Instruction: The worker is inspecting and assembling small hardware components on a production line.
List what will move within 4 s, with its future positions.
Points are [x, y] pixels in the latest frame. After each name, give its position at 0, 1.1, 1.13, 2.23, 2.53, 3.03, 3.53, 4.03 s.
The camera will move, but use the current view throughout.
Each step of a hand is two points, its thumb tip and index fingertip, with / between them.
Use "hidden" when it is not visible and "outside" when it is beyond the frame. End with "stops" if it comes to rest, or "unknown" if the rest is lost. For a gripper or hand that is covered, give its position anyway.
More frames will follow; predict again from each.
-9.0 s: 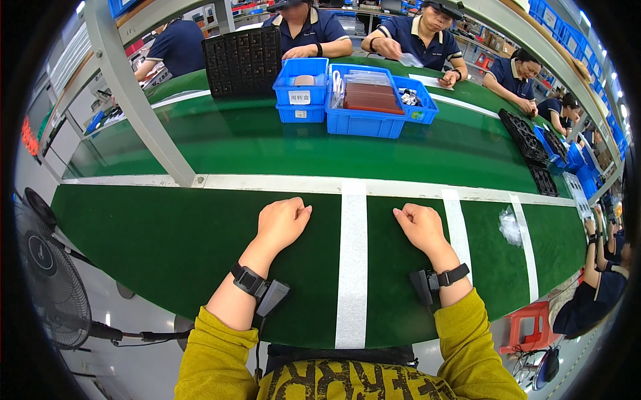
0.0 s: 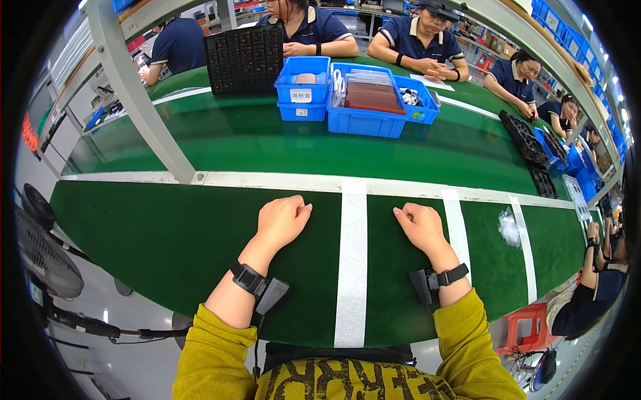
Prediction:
left hand: [309, 207]/[297, 215] [310, 205]/[298, 214] [310, 205]/[298, 215] [302, 198]/[296, 214] [296, 200]/[293, 219] [310, 218]/[302, 232] [312, 227]/[303, 237] [328, 221]/[317, 228]
right hand: [397, 210]/[408, 222] [399, 208]/[410, 221] [399, 208]/[410, 221] [408, 201]/[412, 213] [405, 203]/[408, 215] [400, 222]/[407, 231] [392, 230]/[403, 237] [395, 229]/[404, 234]

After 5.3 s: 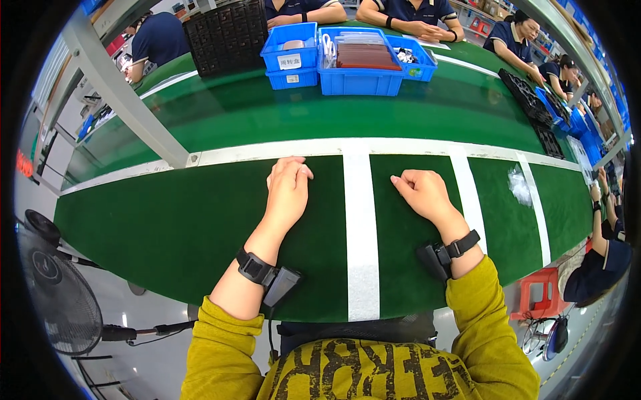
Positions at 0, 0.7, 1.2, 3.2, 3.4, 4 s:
right hand: [396, 179]/[410, 191] [399, 181]/[400, 160] [398, 181]/[399, 160] [410, 174]/[414, 158] [411, 173]/[418, 156] [424, 170]/[424, 153]

